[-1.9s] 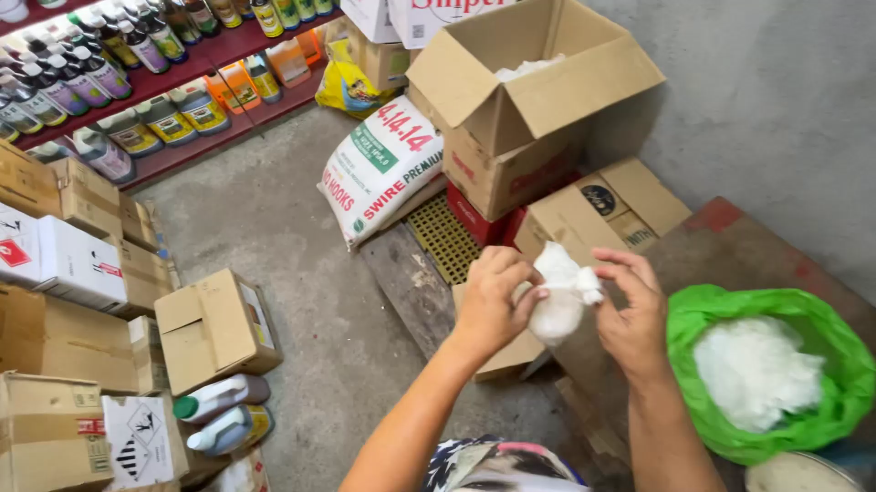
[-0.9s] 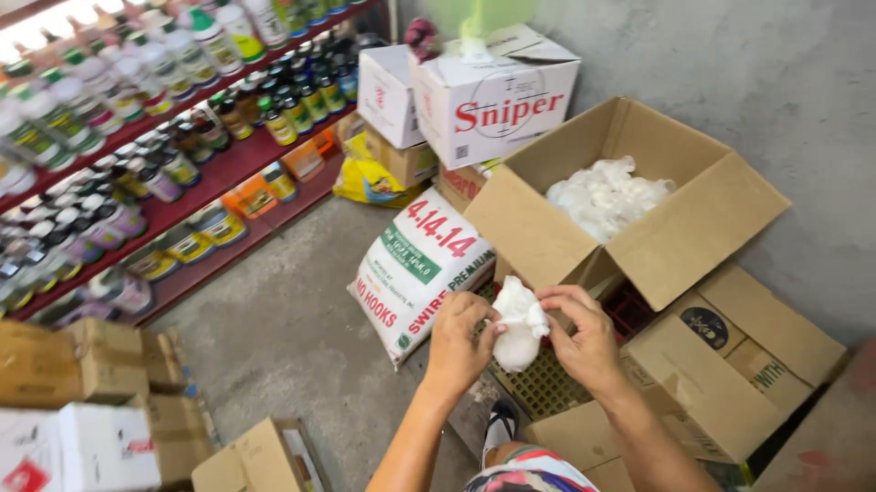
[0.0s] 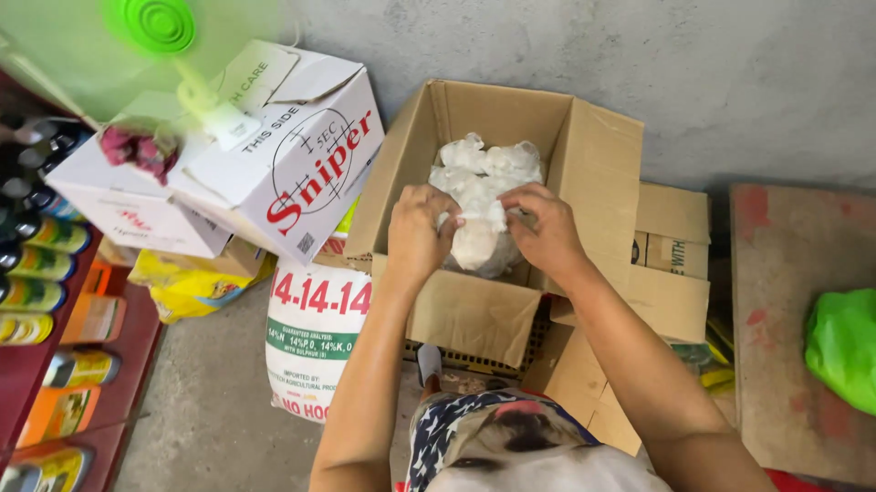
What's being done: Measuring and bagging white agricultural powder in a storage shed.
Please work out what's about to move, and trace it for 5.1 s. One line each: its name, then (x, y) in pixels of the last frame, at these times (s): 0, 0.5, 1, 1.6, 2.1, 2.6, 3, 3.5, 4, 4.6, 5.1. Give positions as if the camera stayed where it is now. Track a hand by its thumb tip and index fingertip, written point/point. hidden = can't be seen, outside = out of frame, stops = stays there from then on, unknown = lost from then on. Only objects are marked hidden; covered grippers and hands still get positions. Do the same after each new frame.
small tied bag of white powder: (478, 232) (438, 223) (445, 222) hidden hidden hidden hidden hidden hidden hidden hidden
left hand: (458, 222)/(454, 213) (420, 213)/(423, 216) (432, 208)/(434, 204) (551, 248)/(559, 240) (711, 416)/(725, 411) outside outside outside outside outside outside
right hand: (509, 216)/(502, 206) (455, 221)/(451, 213) (458, 223)/(456, 206) (564, 275)/(582, 256) (697, 448)/(728, 450) outside outside outside outside outside outside

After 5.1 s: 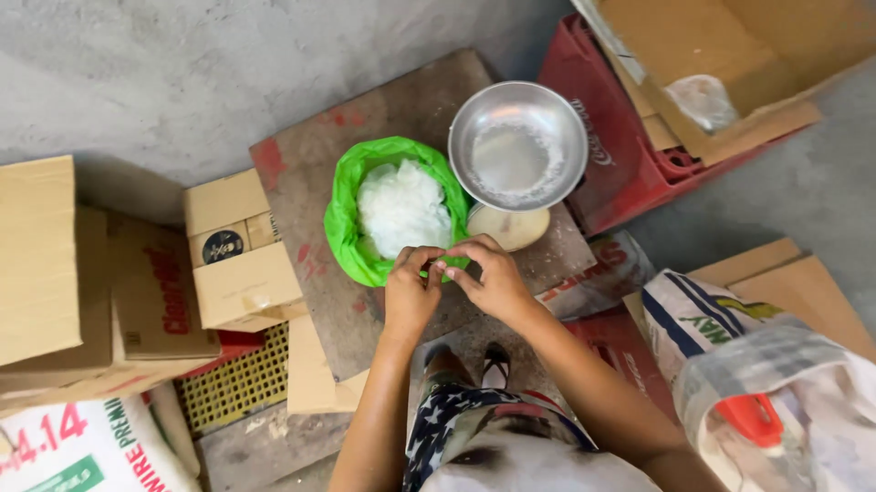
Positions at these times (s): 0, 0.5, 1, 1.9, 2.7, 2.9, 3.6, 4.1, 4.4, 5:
thin translucent plastic bag: hidden hidden hidden (403, 211) (383, 198) (374, 194) (547, 296) (646, 416) (660, 423) (696, 422)
left hand: (441, 262)/(441, 252) (383, 227)/(375, 207) (364, 206)/(370, 193) (390, 259)/(393, 256) (360, 165)/(359, 163) (340, 159)/(338, 159) (583, 342)/(586, 328) (617, 357)/(619, 361) (627, 362)/(633, 361) (657, 369)/(660, 372)
right hand: (449, 271)/(451, 251) (396, 246)/(392, 224) (380, 228)/(382, 208) (413, 204)/(409, 202) (419, 200)/(417, 182) (424, 205)/(425, 200) (651, 336)/(646, 325) (684, 420)/(668, 419) (741, 452)/(722, 453) (763, 472)/(744, 464)

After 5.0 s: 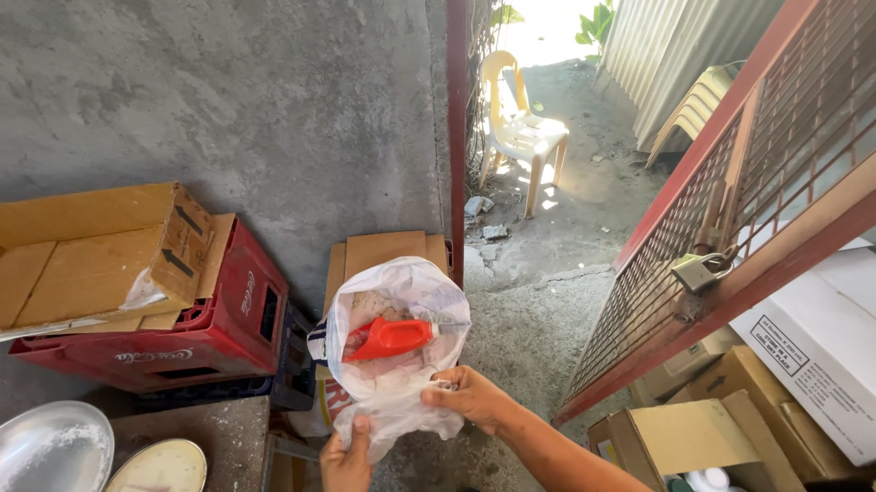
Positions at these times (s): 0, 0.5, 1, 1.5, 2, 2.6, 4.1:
thin translucent plastic bag: (400, 414) (425, 393) (440, 373) (435, 383) (464, 368) (427, 360) (437, 403)
left hand: (362, 418)/(372, 411) (392, 417)/(386, 402) (379, 381)/(389, 374) (424, 397)/(430, 399) (386, 383)/(389, 387) (395, 374)/(393, 365) (385, 405)/(389, 397)
right hand: (426, 398)/(426, 402) (466, 355)/(453, 360) (493, 350)/(490, 345) (450, 421)/(442, 410) (489, 340)/(484, 343) (472, 354)/(469, 352) (478, 381)/(470, 378)

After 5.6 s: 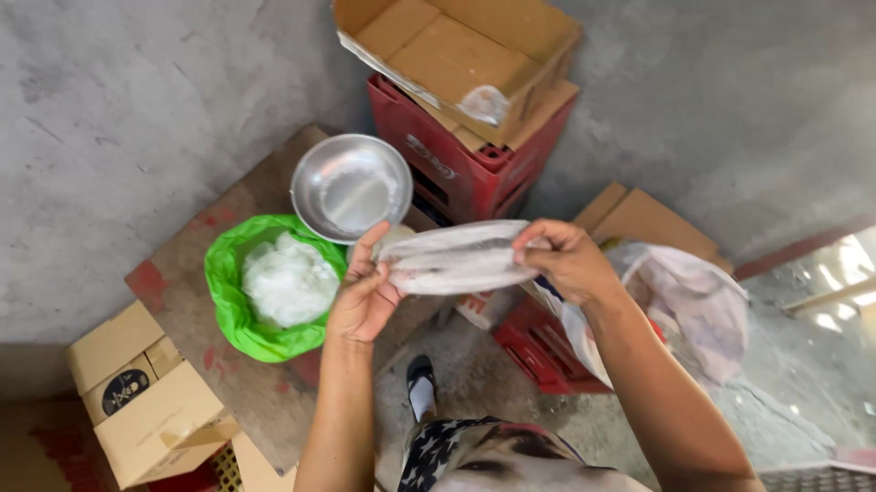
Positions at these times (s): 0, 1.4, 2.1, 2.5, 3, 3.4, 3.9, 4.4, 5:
thin translucent plastic bag: (457, 258) (354, 203) (362, 202) (361, 206) (394, 204) stops
red plastic scoop: (657, 331) (657, 331) (657, 331) (657, 331) (657, 331) (610, 313) (635, 331) (653, 303) (623, 336)
left hand: (386, 266)/(385, 227) (332, 202)/(338, 193) (342, 240)/(325, 206) (349, 235)/(332, 199) (513, 271)/(504, 238) (620, 324)/(594, 272) (588, 293)/(586, 265) (592, 287)/(589, 263) (595, 298)/(588, 266)
right hand: (517, 260)/(516, 242) (388, 199)/(368, 185) (415, 189)/(378, 169) (416, 203)/(387, 186) (568, 314)/(563, 289) (628, 336)/(641, 315) (644, 343)/(646, 341) (630, 309)/(629, 316) (622, 336)/(633, 340)

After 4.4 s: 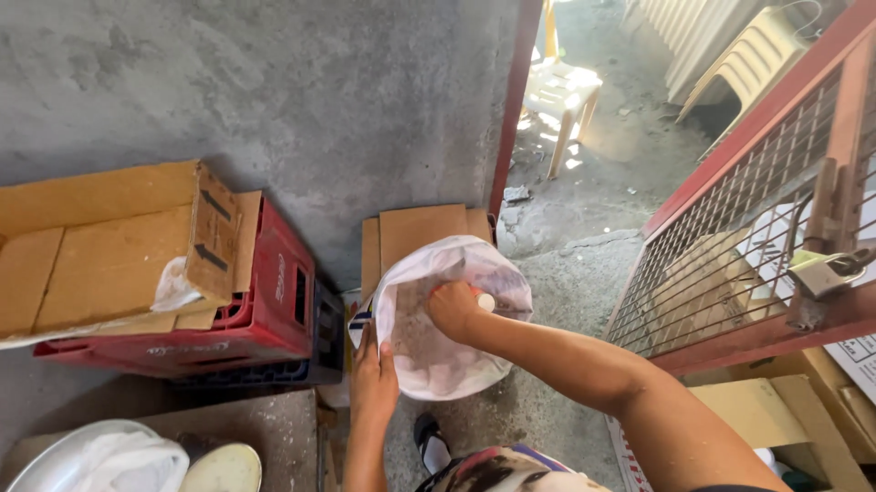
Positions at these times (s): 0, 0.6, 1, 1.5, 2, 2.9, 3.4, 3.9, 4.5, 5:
red plastic scoop: (452, 294) (456, 337) (421, 359) (411, 347) (448, 343) (449, 337) (455, 353) (412, 331) (438, 344) (415, 338)
left hand: (385, 343)/(371, 322) (395, 350)/(372, 327) (400, 357)/(375, 330) (385, 354)/(357, 329) stops
right hand: (442, 314)/(447, 318) (455, 339)/(465, 332) (415, 345)/(421, 355) (413, 345)/(426, 343) (454, 345)/(467, 344) (452, 339)/(467, 334) (450, 335)/(453, 331) (419, 338)/(433, 335) (444, 364)/(456, 352) (424, 343)/(439, 336)

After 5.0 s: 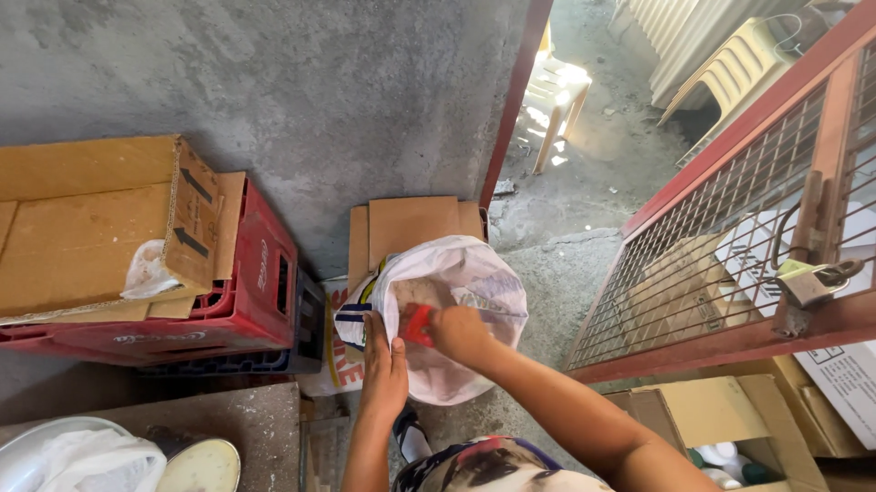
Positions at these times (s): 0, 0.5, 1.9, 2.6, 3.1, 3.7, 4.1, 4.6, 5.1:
red plastic scoop: (420, 325) (447, 330) (488, 349) (221, 485) (96, 485) (285, 381) (498, 313) (447, 366) (471, 305)
left hand: (398, 339)/(374, 314) (396, 341)/(372, 316) (411, 379)/(374, 352) outside outside outside (351, 407)/(318, 380) (398, 366)/(364, 351) (380, 324)/(365, 304)
right hand: (429, 331)/(444, 324) (456, 340)/(471, 335) (513, 359)/(525, 350) (248, 474)/(271, 441) outside/(130, 470) (307, 347)/(315, 361) (541, 290)/(533, 307) (448, 344)/(457, 355) (476, 299)/(492, 296)

